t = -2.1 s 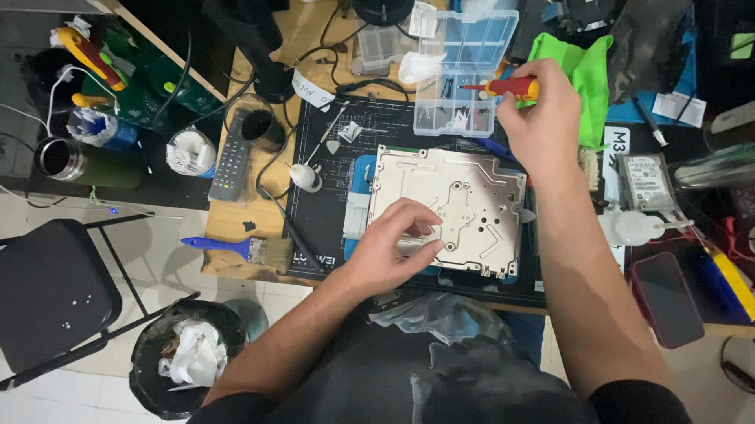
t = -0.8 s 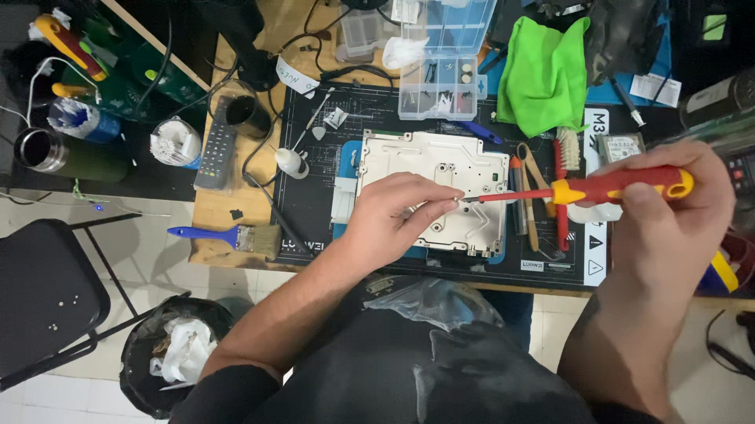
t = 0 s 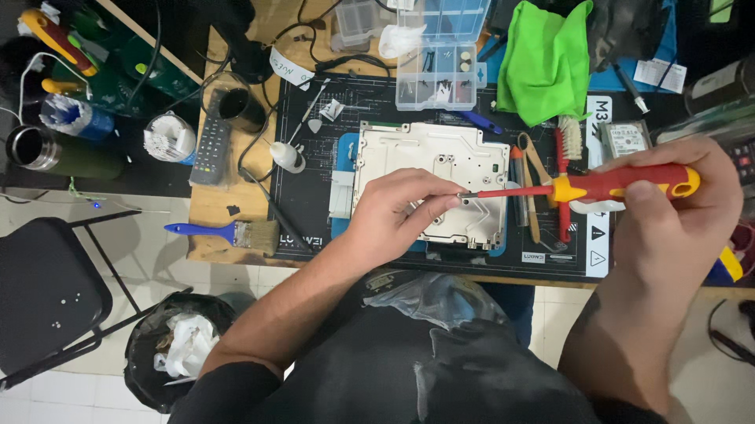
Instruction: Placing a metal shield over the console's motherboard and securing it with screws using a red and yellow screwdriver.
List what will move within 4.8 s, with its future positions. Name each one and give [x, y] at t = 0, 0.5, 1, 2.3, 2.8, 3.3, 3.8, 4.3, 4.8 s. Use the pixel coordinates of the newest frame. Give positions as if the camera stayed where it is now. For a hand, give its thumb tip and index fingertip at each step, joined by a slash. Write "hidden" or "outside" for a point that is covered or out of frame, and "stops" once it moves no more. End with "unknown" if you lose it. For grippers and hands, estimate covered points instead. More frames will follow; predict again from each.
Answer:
red and yellow screwdriver: [592, 186] [591, 189] [586, 239] [545, 239] [551, 234] [543, 235] [548, 237] [539, 242] [537, 239]
left hand: [454, 202]/[460, 192] [455, 204]/[461, 192] [461, 215]/[468, 209] [526, 271]/[541, 203] [552, 255]/[572, 179] [550, 256]/[570, 188] [551, 254]/[572, 167] [545, 266]/[573, 186] [537, 247]/[572, 174]
right hand: [632, 180]/[637, 161] [629, 183]/[637, 160] [594, 259]/[617, 232] [549, 258]/[545, 223] [540, 271]/[573, 203] [543, 263]/[607, 241] [553, 264]/[625, 265] [555, 269]/[569, 226] [601, 252]/[548, 209]

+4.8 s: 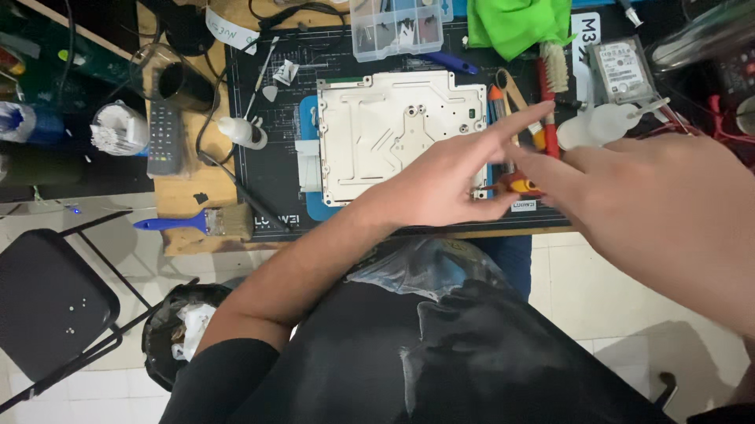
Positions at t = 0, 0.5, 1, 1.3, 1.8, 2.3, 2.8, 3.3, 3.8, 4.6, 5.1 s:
red and yellow screwdriver: [519, 185] [524, 186] [523, 183] [514, 187] [546, 145] outside outside outside [507, 37] [517, 57] [523, 62]
left hand: [519, 194]/[548, 106] [520, 198]/[544, 117] [520, 197]/[542, 113] [515, 195]/[544, 113] [477, 207]/[479, 133] [378, 196]/[368, 175] [382, 182]/[372, 166] [379, 77]/[369, 42] [380, 83]/[383, 77] [390, 100]/[391, 94] [384, 103]/[394, 98]
right hand: [589, 190]/[528, 150] [544, 211]/[532, 167] [550, 216]/[546, 167] [554, 207]/[516, 158] [554, 156]/[548, 127] outside outside outside [559, 19]/outside [571, 44]/[570, 17] [577, 47]/[583, 19]

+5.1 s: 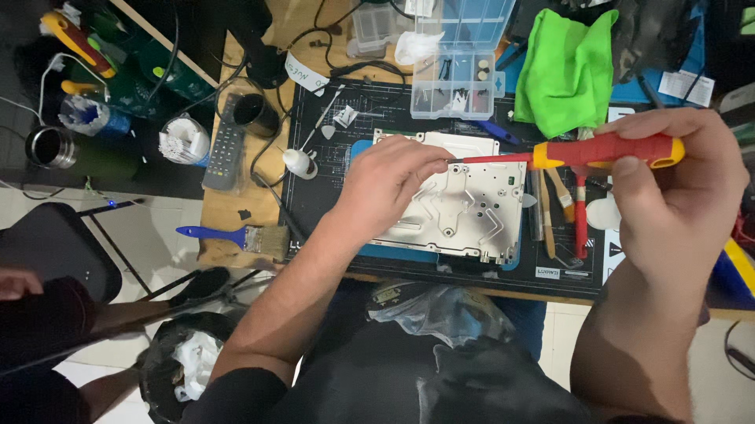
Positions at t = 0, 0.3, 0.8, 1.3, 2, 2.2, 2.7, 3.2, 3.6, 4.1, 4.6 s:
red and yellow screwdriver: [572, 153] [575, 157] [574, 158] [576, 162] [569, 172] [562, 190] [620, 192] [599, 155] [589, 149] [577, 140] [568, 137]
left hand: [441, 165]/[448, 161] [441, 167]/[448, 167] [441, 173]/[447, 170] [438, 172]/[450, 177] [440, 172]/[449, 179] [440, 173]/[452, 179] [455, 208]/[450, 172] [450, 236]/[446, 224] [450, 234]/[447, 224] [534, 172]/[532, 144] [569, 163]/[577, 97]
right hand: [624, 151]/[631, 129] [630, 151]/[633, 129] [627, 153]/[633, 132] [631, 161]/[634, 136] [612, 187]/[620, 173] [591, 216]/[599, 207] [630, 186]/[657, 175] [610, 145]/[632, 135] [593, 140]/[618, 129] [560, 138]/[597, 99] [569, 144]/[594, 114]

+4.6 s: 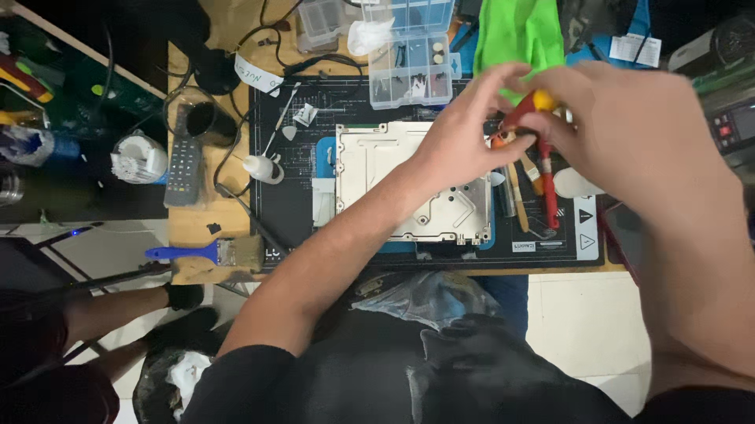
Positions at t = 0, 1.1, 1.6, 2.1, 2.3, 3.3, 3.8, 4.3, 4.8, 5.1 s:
red and yellow screwdriver: [524, 113] [534, 107] [531, 107] [528, 108] [527, 106] [524, 110] [589, 116] [608, 197] [581, 185] [565, 180]
left hand: [528, 139]/[527, 72] [535, 129]/[526, 47] [534, 131]/[531, 53] [520, 128]/[527, 56] [522, 128]/[525, 65] [522, 139]/[522, 114] [420, 153]/[422, 121] [335, 206]/[328, 195] [343, 203]/[338, 192] [335, 203]/[327, 190]
right hand: [526, 120]/[546, 88] [530, 108]/[606, 108] [528, 109]/[596, 93] [552, 97]/[563, 74] [544, 115]/[558, 67] [547, 112]/[576, 85] [607, 126]/[616, 89] [669, 191]/[658, 178] [596, 181]/[626, 165] [579, 179]/[612, 166]

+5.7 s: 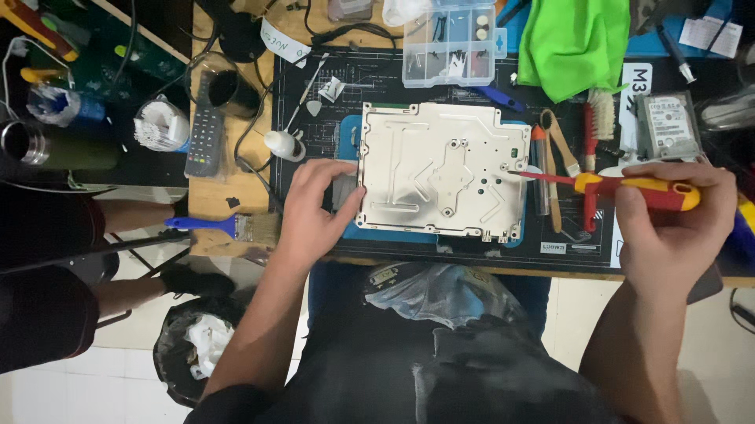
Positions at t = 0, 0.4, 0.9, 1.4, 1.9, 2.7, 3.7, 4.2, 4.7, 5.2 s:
red and yellow screwdriver: [609, 186] [596, 172] [587, 170] [578, 171] [577, 167] [579, 167] [578, 168] [577, 167] [577, 168] [594, 171]
left hand: [360, 190]/[354, 170] [372, 159]/[371, 143] [418, 77]/[396, 48] [417, 94]/[407, 21] [422, 100]/[413, 23] [424, 99]/[421, 11] [423, 86]/[416, 3] [425, 86]/[413, 0] [422, 81]/[416, 24] [349, 141]/[359, 173]
right hand: [623, 183]/[665, 178] [613, 168]/[648, 159] [602, 166]/[635, 159] [594, 168]/[625, 158] [593, 164]/[625, 154] [595, 161]/[625, 153] [593, 163]/[625, 155] [590, 164]/[621, 154] [592, 165]/[623, 155] [613, 164]/[651, 159]

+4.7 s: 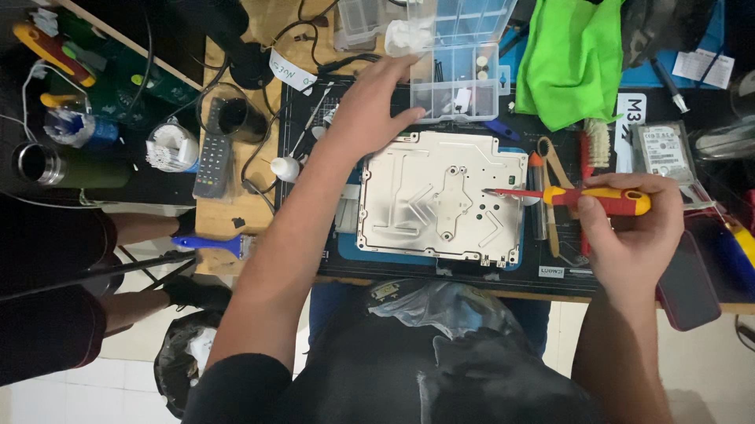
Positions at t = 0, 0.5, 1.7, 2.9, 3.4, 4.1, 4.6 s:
red and yellow screwdriver: [572, 198] [589, 201] [517, 92] [561, 121] [566, 137] [533, 180] [571, 173]
left hand: [422, 110]/[417, 56] [351, 169]/[361, 198] [383, 202]/[376, 204] [461, 137]/[455, 129] [464, 153]/[446, 147] [465, 168]/[440, 163] [473, 173]/[451, 167]
right hand: [587, 195]/[616, 187] [607, 196]/[642, 192] [515, 85]/[534, 76] [577, 109]/[619, 93] [583, 122]/[631, 107] [536, 193]/[526, 176] [582, 172]/[612, 155]

